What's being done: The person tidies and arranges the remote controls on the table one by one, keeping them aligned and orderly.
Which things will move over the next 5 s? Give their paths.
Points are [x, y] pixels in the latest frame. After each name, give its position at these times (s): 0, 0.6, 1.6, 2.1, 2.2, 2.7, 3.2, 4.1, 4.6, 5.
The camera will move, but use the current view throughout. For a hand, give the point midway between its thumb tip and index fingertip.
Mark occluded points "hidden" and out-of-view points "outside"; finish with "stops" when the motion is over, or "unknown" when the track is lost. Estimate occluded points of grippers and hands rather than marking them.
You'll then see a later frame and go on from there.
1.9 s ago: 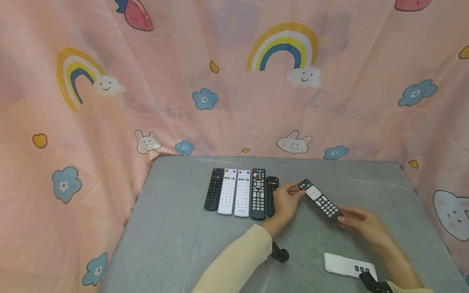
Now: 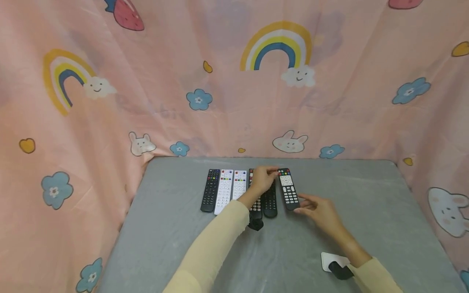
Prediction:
white remote with three dark buttons: [336, 261] [336, 261] [336, 261] [336, 261] [336, 261] [336, 261] [336, 261] [336, 261] [336, 261] [348, 275]
left hand: [284, 170] [284, 172] [285, 175] [285, 177] [285, 177] [283, 174] [287, 184] [318, 244] [329, 257] [329, 255]
right hand: [302, 201] [297, 204] [295, 205] [295, 206] [295, 206] [297, 206] [311, 209] [359, 237] [368, 252] [372, 266]

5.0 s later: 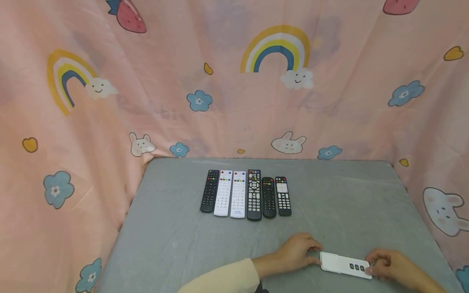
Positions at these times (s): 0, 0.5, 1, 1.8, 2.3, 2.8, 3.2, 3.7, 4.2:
white remote with three dark buttons: [346, 265] [346, 265] [344, 259] [331, 241] [320, 229] [316, 220] [313, 211] [308, 201] [304, 196]
left hand: [327, 254] [329, 259] [328, 257] [319, 244] [314, 235] [311, 226] [311, 219] [308, 211] [304, 206]
right hand: [369, 265] [369, 269] [366, 257] [353, 233] [339, 218] [332, 205] [325, 194] [318, 182] [312, 177]

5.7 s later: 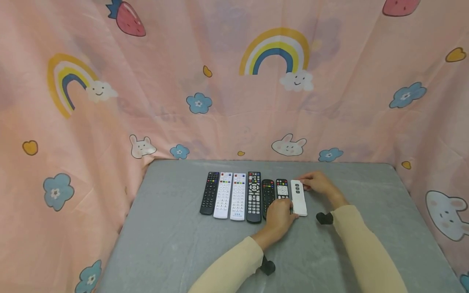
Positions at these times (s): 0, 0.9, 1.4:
left hand: [302, 211] [301, 211] [292, 201]

